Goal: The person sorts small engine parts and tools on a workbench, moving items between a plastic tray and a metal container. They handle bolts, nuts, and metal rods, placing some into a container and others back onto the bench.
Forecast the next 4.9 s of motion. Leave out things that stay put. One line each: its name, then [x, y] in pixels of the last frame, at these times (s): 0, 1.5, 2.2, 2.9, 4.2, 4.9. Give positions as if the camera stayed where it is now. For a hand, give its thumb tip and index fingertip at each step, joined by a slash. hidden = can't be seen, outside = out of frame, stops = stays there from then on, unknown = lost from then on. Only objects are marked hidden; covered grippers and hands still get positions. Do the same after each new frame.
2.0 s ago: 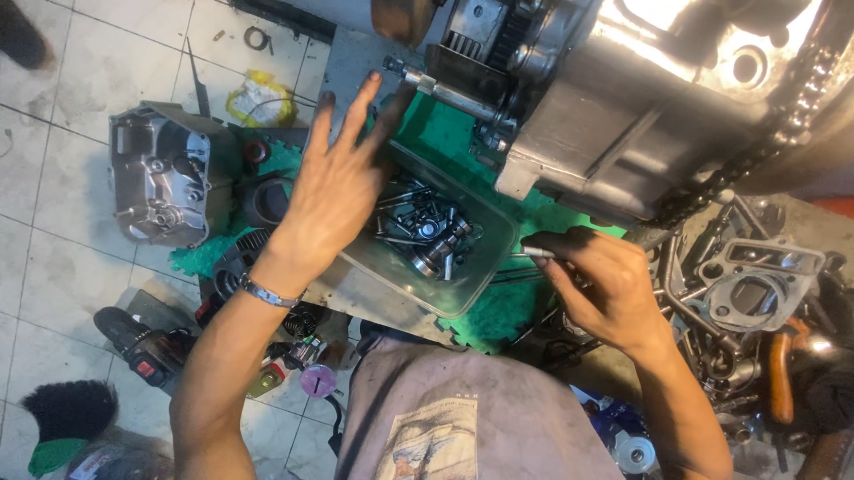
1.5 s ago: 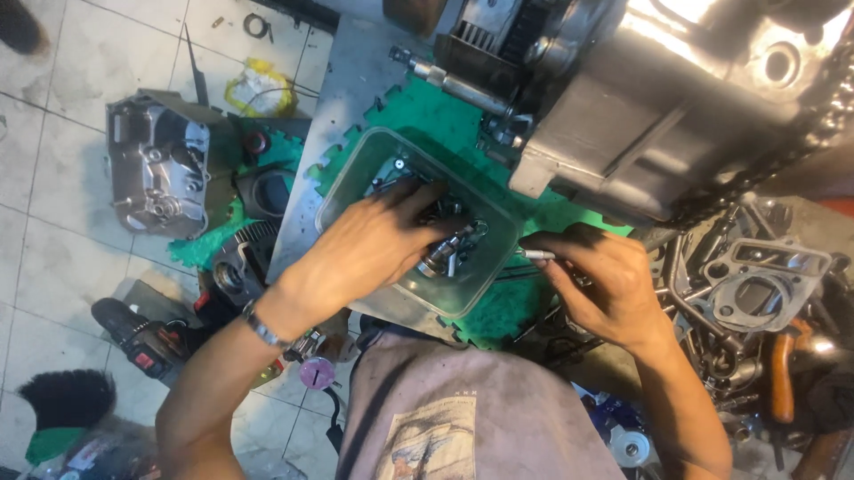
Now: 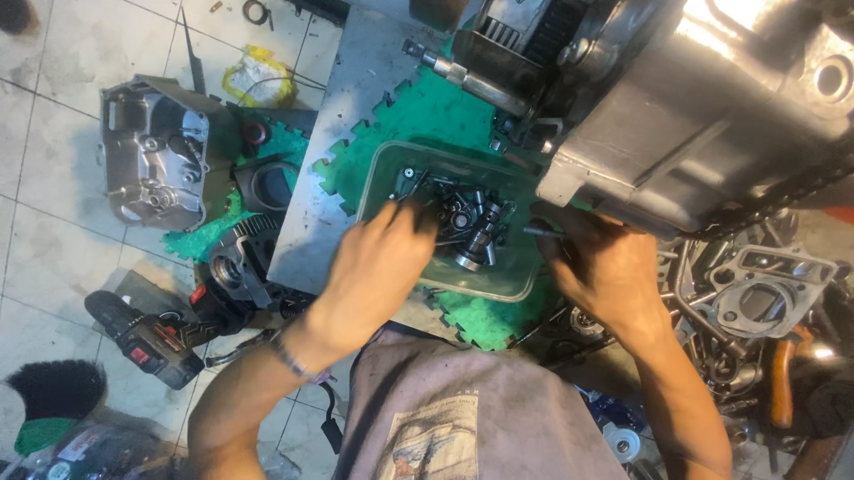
rectangular clear plastic tray of bolts: [451, 221] [452, 219] [452, 219] [452, 219] [441, 220] [478, 237]
white cigarette: [542, 232] [548, 245] [404, 237] [448, 248] [518, 267] hidden
left hand: [406, 242]/[413, 232] [384, 186]/[403, 178] [333, 138]/[327, 138] [320, 190]/[318, 188] [354, 265]/[349, 234] [384, 297]/[362, 224]
right hand: [548, 240]/[543, 210] [546, 253]/[541, 224] [445, 250]/[437, 235] [500, 268]/[463, 235] [507, 268]/[497, 248] [551, 239]/[542, 194]

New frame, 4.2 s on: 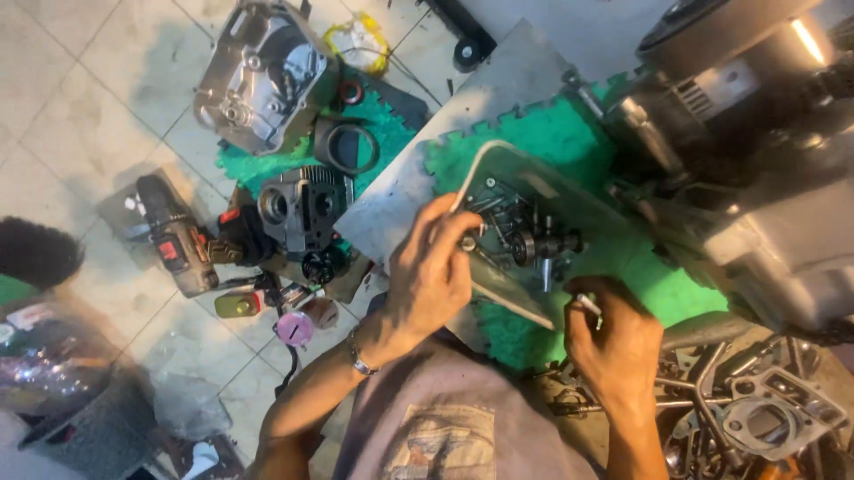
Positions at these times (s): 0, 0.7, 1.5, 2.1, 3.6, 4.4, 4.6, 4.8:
rectangular clear plastic tray of bolts: [534, 237] [550, 267] [564, 334] [497, 330] outside outside outside outside
white cigarette: [588, 307] hidden hidden [635, 335] outside outside outside outside
left hand: [453, 246]/[469, 217] [467, 285]/[470, 212] [452, 294]/[498, 250] [408, 321]/[430, 237] outside/[805, 458] [817, 451]/outside [812, 443]/outside outside
right hand: [578, 303]/[574, 282] [631, 293]/[639, 250] [654, 315]/[627, 310] [606, 338]/[580, 270] outside outside outside outside

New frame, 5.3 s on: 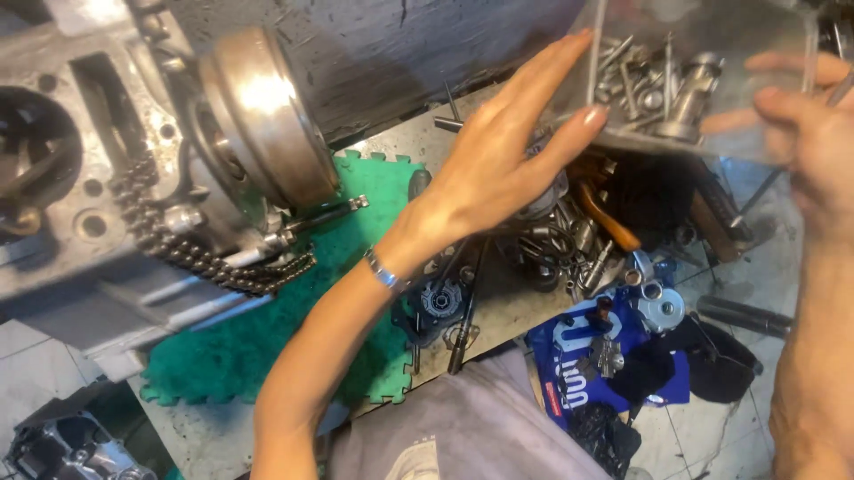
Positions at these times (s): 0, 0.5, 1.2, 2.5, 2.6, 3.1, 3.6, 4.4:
rectangular clear plastic tray of bolts: [694, 80] [430, 388] outside [181, 372] stops
white cigarette: [841, 91] [535, 337] outside outside outside hidden hidden hidden
left hand: [598, 130]/[571, 41] [389, 455]/[334, 378] outside [215, 419]/[210, 428] [133, 464]/[138, 465] [308, 343]/[285, 307] [439, 257]/[429, 225] [583, 326]/[577, 325]
right hand: [767, 98]/[755, 66] [508, 312]/[483, 264] outside [60, 474]/outside outside [320, 325]/[298, 302] [468, 266]/[469, 237] [633, 278]/[635, 273]

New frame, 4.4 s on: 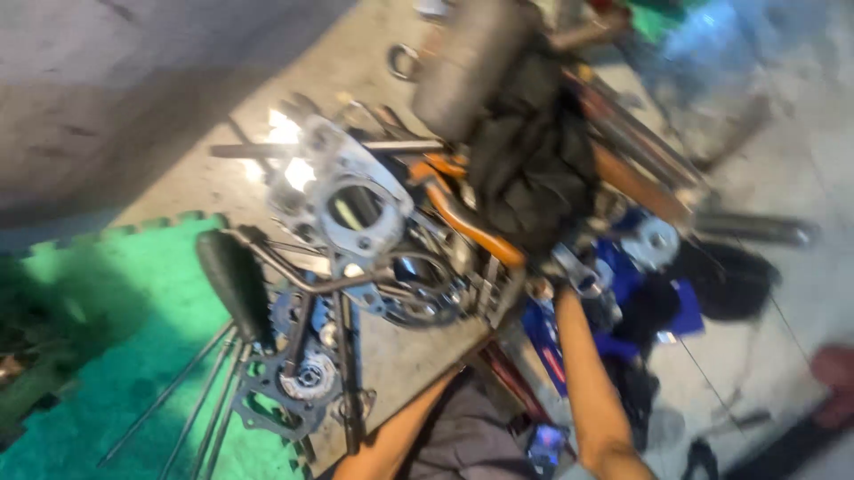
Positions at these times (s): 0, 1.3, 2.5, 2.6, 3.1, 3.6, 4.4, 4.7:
round clear tub of engine parts: hidden [534, 428] outside stops
round toothed cam sprocket: hidden [466, 442] outside outside outside outside outside outside
left hand: [526, 311]/[522, 309] outside/[396, 465] outside outside outside outside outside outside
right hand: [582, 233]/[583, 226] [622, 413]/[618, 372] outside outside [53, 452]/[48, 441] [187, 420]/[133, 413] outside outside

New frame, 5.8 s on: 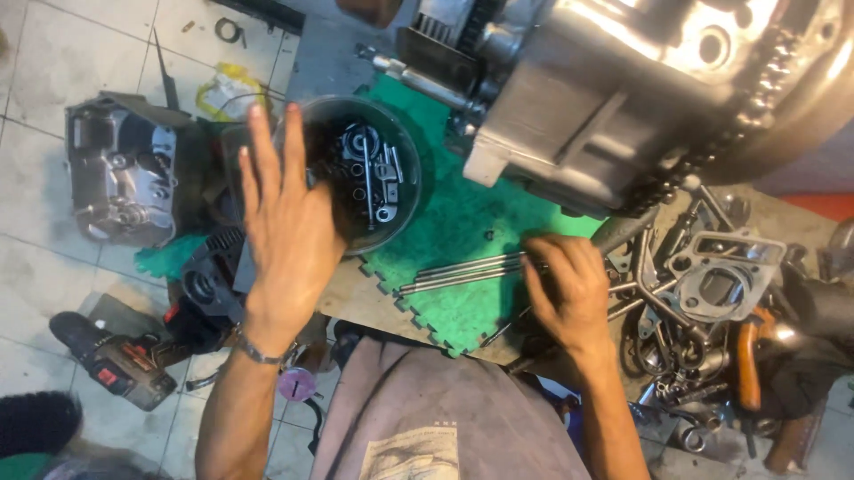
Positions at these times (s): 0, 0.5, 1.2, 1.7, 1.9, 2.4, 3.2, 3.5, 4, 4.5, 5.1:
long steel stud rod: [500, 260] [507, 260] hidden hidden [782, 418] [718, 380] [762, 318] [609, 268] [570, 264] [728, 377] [747, 354]
small steel nut: hidden [432, 280] [455, 285] [470, 275] [462, 261] [477, 274] hidden hidden hidden hidden hidden
small steel nut: [488, 235] hidden hidden hidden hidden hidden hidden [477, 271] [532, 423] [486, 311] [511, 265]
left hand: [319, 219]/[320, 213] [428, 294]/[421, 277] [449, 309]/[449, 271] [470, 300]/[464, 269] [459, 278]/[449, 250] [479, 293]/[474, 264] [490, 260]/[504, 244] [459, 278]/[483, 253] [510, 453]/[555, 408] [477, 342]/[492, 296] [534, 287]/[523, 249]
right hand: [530, 260]/[532, 237] [524, 287]/[506, 262] [608, 323]/[592, 311] [617, 306]/[619, 299] [667, 318]/[685, 312] [724, 317]/[720, 327] [723, 279]/[716, 283] [610, 224]/[615, 226] [582, 217]/[589, 213] [803, 419]/[792, 396] [782, 394]/[789, 368]

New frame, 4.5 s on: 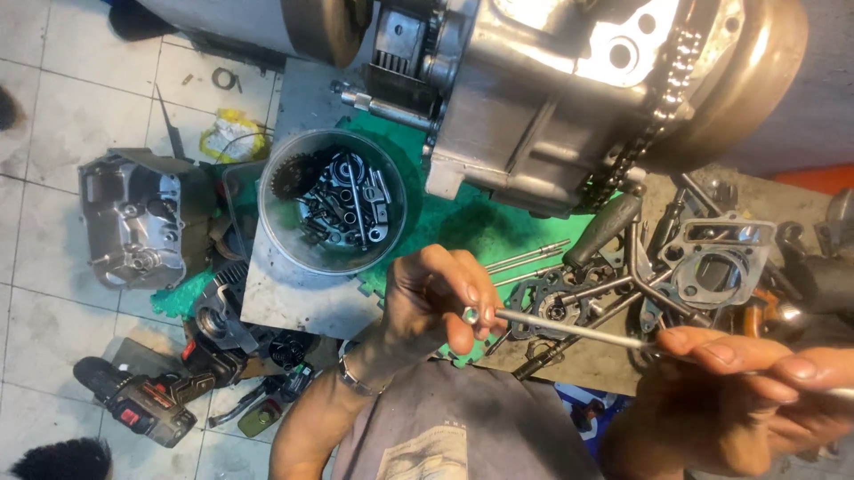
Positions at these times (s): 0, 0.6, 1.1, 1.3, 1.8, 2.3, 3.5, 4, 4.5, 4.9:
long steel stud rod: [681, 352] [683, 329] [692, 258] [687, 262] [689, 268] [691, 250] [696, 254] [696, 255] [686, 260] [675, 258]
small steel nut: [470, 315] [492, 268] [504, 246] [494, 253] [497, 267] [497, 260] [508, 255] [512, 246] [497, 255] [499, 266]
left hand: [454, 343]/[467, 299] [509, 287]/[494, 251] [502, 260]/[496, 231] [505, 267]/[491, 238] [512, 287]/[491, 260] [511, 279]/[494, 258] [513, 268]/[493, 248] [515, 262]/[503, 236] [480, 268]/[494, 251] [510, 277]/[500, 239]
right hand: [783, 393]/[772, 372] [756, 369]/[762, 343] [715, 258]/[716, 260] [719, 261]/[715, 269] [725, 257]/[714, 270] [706, 238]/[715, 209] [645, 251]/[673, 233] [661, 249]/[683, 250] [644, 258]/[666, 255] [637, 257]/[657, 254]

